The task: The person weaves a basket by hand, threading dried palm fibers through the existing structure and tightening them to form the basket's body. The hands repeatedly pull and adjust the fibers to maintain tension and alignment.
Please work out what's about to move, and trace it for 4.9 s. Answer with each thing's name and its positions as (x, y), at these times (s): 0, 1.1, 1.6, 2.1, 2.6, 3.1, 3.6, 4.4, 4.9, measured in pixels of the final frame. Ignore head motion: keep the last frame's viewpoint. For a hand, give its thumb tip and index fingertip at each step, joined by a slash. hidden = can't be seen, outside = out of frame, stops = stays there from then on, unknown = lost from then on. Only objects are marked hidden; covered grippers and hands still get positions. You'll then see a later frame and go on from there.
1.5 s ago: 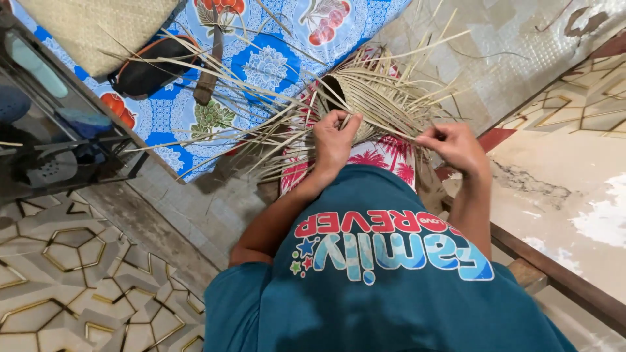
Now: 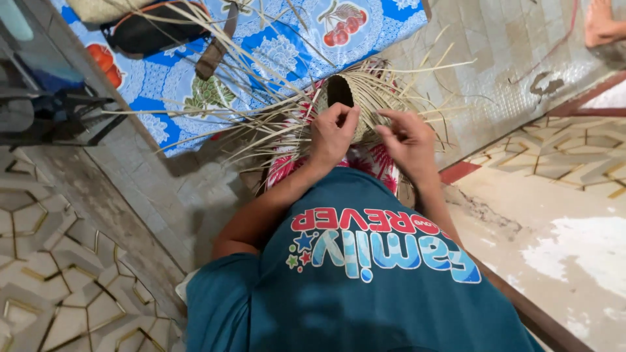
partly woven palm basket: (354, 103) (361, 104) (363, 102) (365, 99) (380, 108) (388, 101) (372, 93) (371, 101) (390, 91)
left hand: (356, 108)/(357, 119) (278, 183)/(292, 177) (326, 95)/(331, 81) (385, 174)/(380, 116) (437, 217)/(455, 187) (432, 213)/(445, 182) (324, 147)/(330, 111) (330, 217)/(360, 174) (346, 149)/(357, 120)
right hand: (374, 124)/(377, 111) (384, 112)/(392, 101) (396, 114)/(402, 107) (390, 115)/(402, 96) (410, 118)/(414, 108) (413, 119)/(412, 113) (408, 110)/(408, 114) (408, 121)/(407, 128) (487, 122)/(468, 112)

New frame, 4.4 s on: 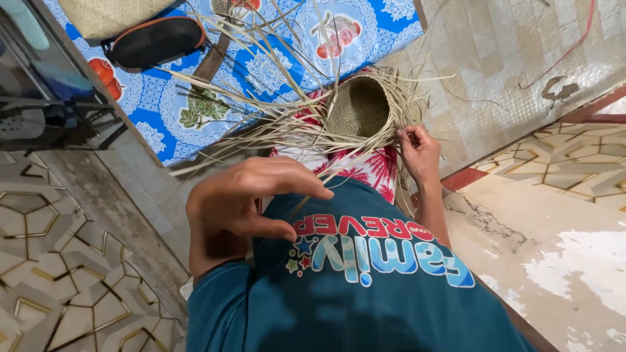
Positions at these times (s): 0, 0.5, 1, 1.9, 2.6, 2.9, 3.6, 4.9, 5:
partly woven palm basket: (362, 110) (364, 108) (365, 110) (354, 118) stops
weaving tool with light wooden handle: hidden hidden hidden (423, 178) (417, 178) (420, 180) (420, 169) stops
left hand: (291, 240)/(324, 196) (320, 166)/(332, 137) (359, 155)/(362, 102) (340, 142)/(340, 133) (337, 134)/(337, 124) (337, 137)/(339, 128) (338, 136)/(340, 129) (342, 138)/(346, 133) (342, 138)/(345, 133)
right hand: (399, 131)/(399, 138) (474, 137)/(458, 124) (388, 137)/(379, 119) (370, 141)/(363, 132) (366, 150)/(358, 142) stops

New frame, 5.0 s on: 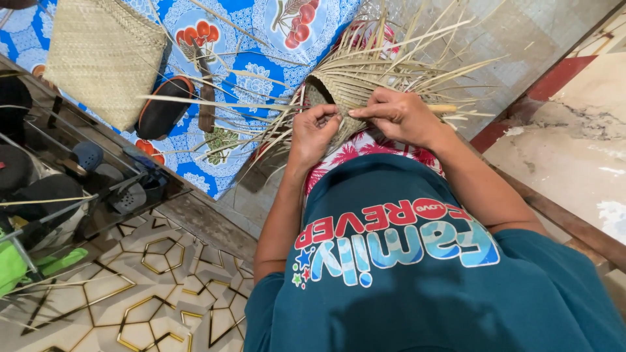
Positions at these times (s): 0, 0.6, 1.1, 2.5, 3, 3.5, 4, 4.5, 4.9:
partly woven palm basket: (345, 94) (344, 91) (342, 91) (341, 94) (342, 99) (345, 99) (338, 103) (336, 96) (332, 91)
weaving tool with light wooden handle: (439, 109) (434, 109) (438, 89) (427, 121) stops
left hand: (340, 117)/(341, 110) (337, 111)/(339, 104) (335, 115)/(335, 115) (324, 158)/(326, 150) (242, 211)/(236, 204) (166, 277)/(168, 269) (176, 265)/(158, 268) (322, 129)/(322, 122) (324, 127)/(327, 111)
right hand: (369, 115)/(358, 116) (361, 110)/(351, 111) (363, 109)/(352, 113) (346, 108)/(342, 105) (349, 108)/(345, 105) (349, 112)/(344, 107) (348, 112)/(345, 109) (345, 113)/(340, 108) (347, 114)/(339, 106)

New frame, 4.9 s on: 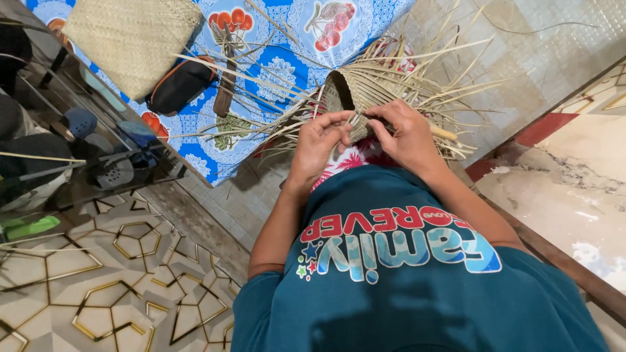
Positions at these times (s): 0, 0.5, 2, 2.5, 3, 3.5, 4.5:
partly woven palm basket: (361, 97) (362, 97) (381, 116) (366, 102) stops
left hand: (346, 130)/(352, 115) (359, 136)/(353, 100) (383, 149)/(388, 138) (374, 141)/(378, 132) (364, 147)/(369, 132) (367, 136)/(364, 126) (364, 150)/(365, 134)
right hand: (371, 120)/(365, 112) (375, 120)/(369, 113) (399, 138)/(401, 133) (403, 111)/(401, 110) (392, 118)/(393, 118) (371, 127)/(375, 126) (456, 69)/(443, 76)

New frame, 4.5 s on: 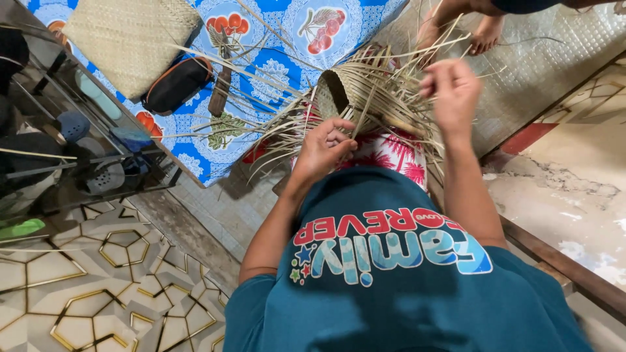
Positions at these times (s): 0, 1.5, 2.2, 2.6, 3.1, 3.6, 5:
knife with dark wooden handle: (223, 79) (227, 73) (232, 71) (203, 116) (289, 119) (333, 122) (324, 172)
left hand: (354, 143)/(355, 128) (227, 88)/(231, 85) (233, 95)/(226, 68) (210, 139)/(190, 105) (282, 123)/(296, 113) (333, 125)/(337, 139) (333, 159)/(333, 182)
right hand: (440, 65)/(428, 72) (376, 118)/(372, 116) (365, 126)/(360, 123) (359, 124)/(353, 119) (354, 113)/(349, 101) (343, 133)/(345, 122) (348, 122)/(349, 123)

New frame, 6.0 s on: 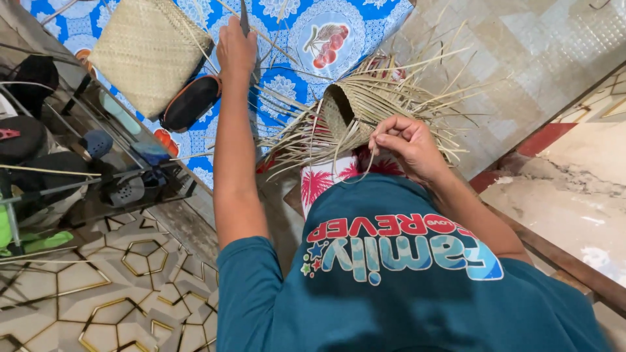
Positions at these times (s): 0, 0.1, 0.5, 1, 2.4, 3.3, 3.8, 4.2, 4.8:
knife with dark wooden handle: (245, 25) (245, 25) (250, 28) (225, 66) stops
left hand: (252, 30)/(241, 24) (252, 34)/(242, 28) (256, 31)/(256, 26) (361, 153)/(365, 151) (345, 158)/(348, 154) stops
right hand: (376, 138)/(375, 137) (372, 139)/(371, 140) (371, 141)/(374, 141) (364, 142)/(366, 138) (357, 163)/(354, 156) stops

